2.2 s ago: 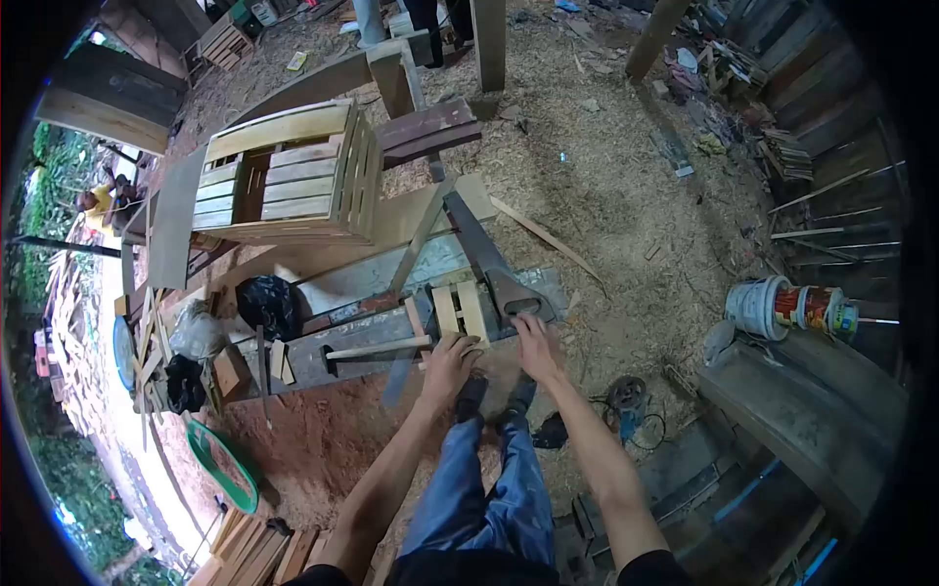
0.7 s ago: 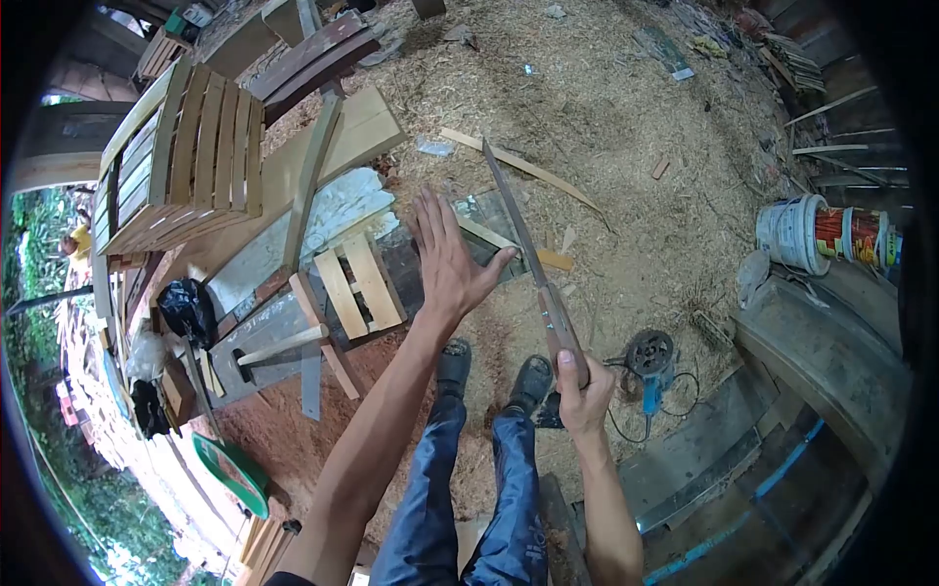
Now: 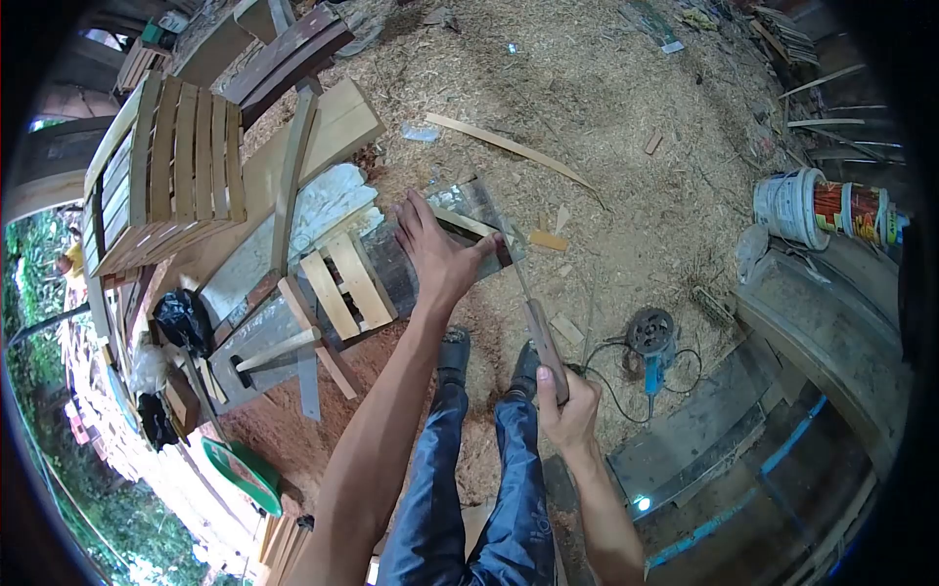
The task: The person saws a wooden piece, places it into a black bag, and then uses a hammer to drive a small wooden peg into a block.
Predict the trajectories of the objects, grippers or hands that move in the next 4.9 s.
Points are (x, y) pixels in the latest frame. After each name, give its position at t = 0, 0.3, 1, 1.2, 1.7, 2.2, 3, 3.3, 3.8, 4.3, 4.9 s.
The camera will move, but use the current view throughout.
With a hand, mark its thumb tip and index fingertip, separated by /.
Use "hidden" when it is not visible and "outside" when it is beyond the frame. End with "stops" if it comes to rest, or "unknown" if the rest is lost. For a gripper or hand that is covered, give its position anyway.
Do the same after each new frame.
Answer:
hand saw with wooden handle: (527, 297) (523, 298) (531, 317) (524, 288) (521, 274) (521, 270) (546, 307) (531, 272) (536, 286) (542, 295) (535, 285)
short pale wooden stick: (462, 223) (461, 223) (461, 222) (462, 222) (464, 222) (458, 220) (462, 191) (457, 190) (456, 188) (452, 180) (458, 197)
right hand: (541, 368)/(546, 379) (538, 380)/(541, 390) (544, 397)/(545, 405) (538, 368)/(542, 384) (540, 355)/(544, 366) (534, 346)/(538, 359) (561, 404)/(564, 412) (546, 379)/(549, 385) (551, 388)/(553, 380) (563, 409)/(563, 406) (545, 375)/(546, 386)

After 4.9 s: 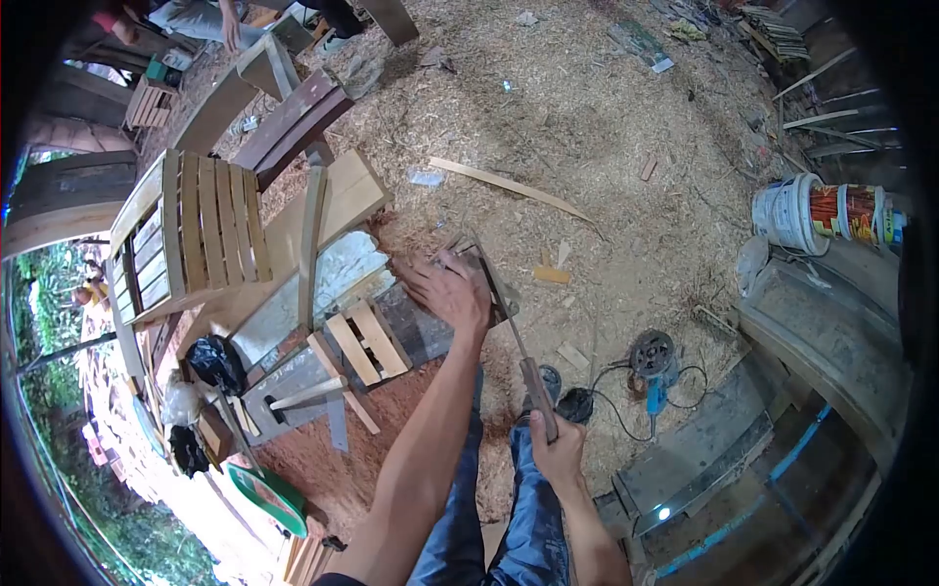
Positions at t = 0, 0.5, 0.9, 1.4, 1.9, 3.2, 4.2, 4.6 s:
hand saw with wooden handle: (519, 346) (521, 347) (513, 333) (509, 323) (520, 353) (519, 346) (503, 315) (520, 366)
left hand: (439, 255)/(414, 252) (446, 255)/(434, 252) stops
right hand: (534, 414)/(536, 422) (537, 423)/(541, 428) (528, 403)/(529, 404) (526, 403)/(530, 395) (538, 427)/(540, 423) (533, 426)/(535, 419) (517, 373)/(519, 387) (532, 431)/(534, 441)

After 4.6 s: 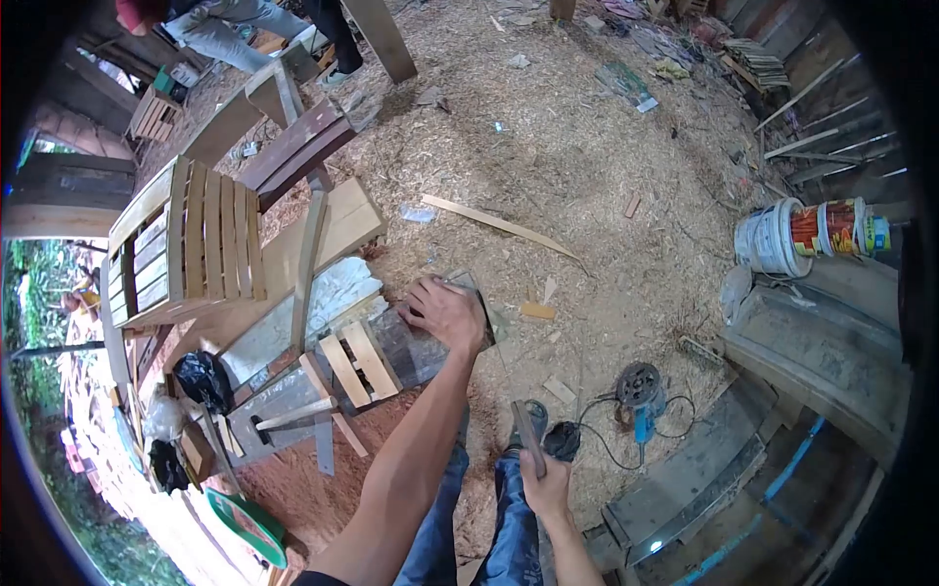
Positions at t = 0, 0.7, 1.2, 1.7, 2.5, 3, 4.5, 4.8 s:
hand saw with wooden handle: (509, 387) (500, 365) (501, 360) (502, 363) (514, 375) (514, 378) (519, 403) (503, 343)
right hand: (522, 449)/(525, 460) (508, 433)/(509, 437) (513, 420)/(516, 434) (512, 424)/(514, 434) (528, 445)/(529, 454) (525, 452)/(528, 466) (529, 474)/(532, 477) (511, 401)/(515, 418)

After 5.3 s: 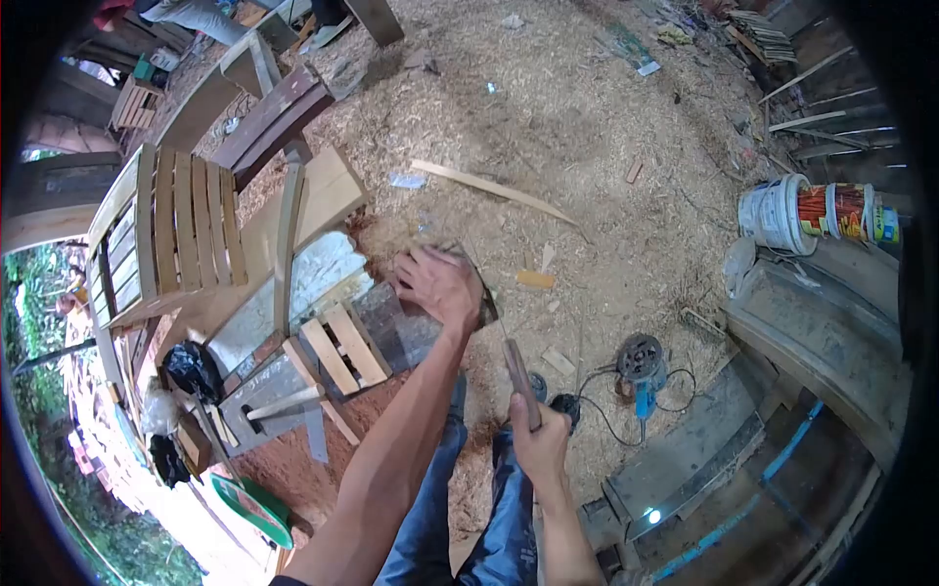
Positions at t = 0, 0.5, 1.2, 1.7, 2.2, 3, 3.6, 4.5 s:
hand saw with wooden handle: (505, 335) (500, 328) (512, 376) (497, 342) (499, 345) (498, 339) (495, 326) (508, 392)
right hand: (515, 395)/(516, 413) (509, 392)/(512, 406) (526, 447)/(529, 465) (510, 419)/(508, 433) (503, 419)/(504, 429) (509, 401)/(512, 425) (499, 400)/(500, 418) (514, 467)/(514, 480)

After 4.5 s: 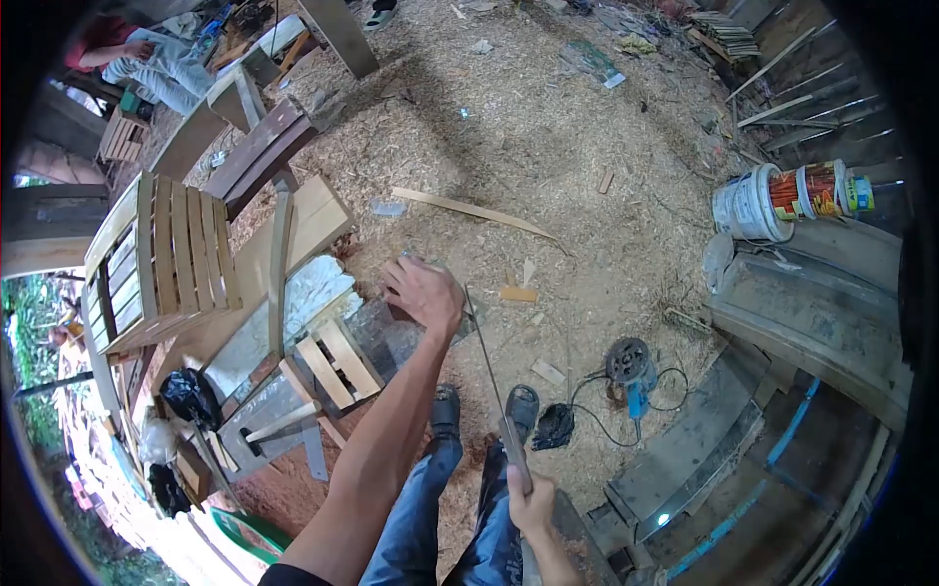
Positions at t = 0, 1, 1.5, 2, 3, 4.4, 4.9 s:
hand saw with wooden handle: (496, 393) (489, 388) (483, 368) (495, 345) outside hidden hidden
short pale wooden stick: (430, 268) (430, 268) (430, 269) (427, 271) (222, 551) hidden hidden
left hand: (418, 258)/(412, 263) (419, 256)/(411, 262) (419, 261)/(412, 264) (414, 260)/(410, 261) outside/(258, 538) unknown
right hand: (509, 464)/(511, 478) (498, 452)/(497, 456) (491, 427)/(487, 428) (504, 422)/(501, 438) outside unknown

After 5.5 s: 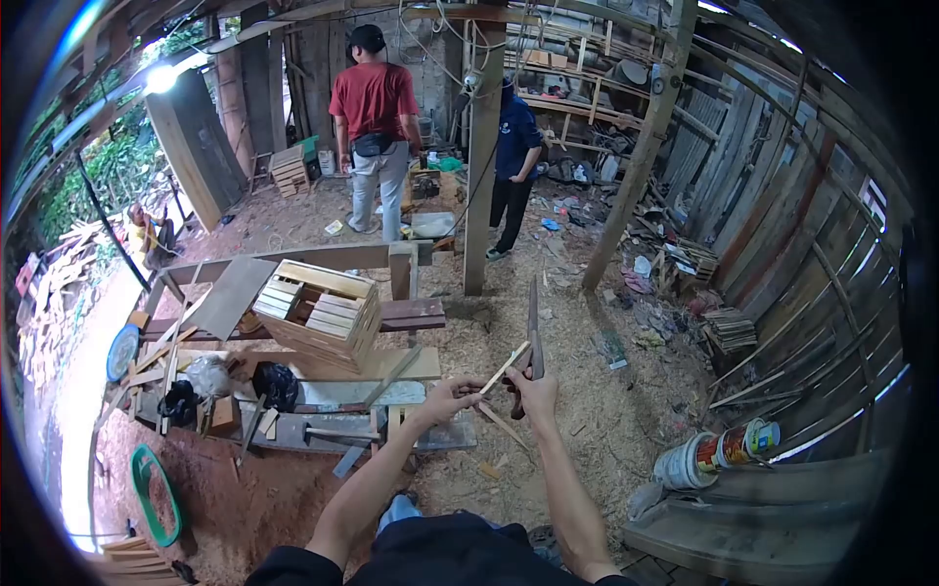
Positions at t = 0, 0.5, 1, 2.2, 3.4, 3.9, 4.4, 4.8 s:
hand saw with wooden handle: (536, 341) (503, 337) (482, 334) (506, 403) (478, 437) (463, 442) stops
short pale wooden stick: (505, 368) (480, 356) (457, 347) (471, 410) (472, 430) stops
left hand: (480, 396)/(487, 385) (463, 382)/(468, 368) (434, 370)/(446, 355) (452, 417)/(462, 421) (456, 436)/(459, 432) (461, 433)/(462, 430) stops
right hand: (511, 368)/(522, 379) (479, 367)/(495, 375) (453, 362)/(467, 371) (470, 431)/(477, 444) (469, 469)/(456, 482) (457, 470)/(443, 482) (470, 473)/(460, 488) (463, 476)/(457, 490)

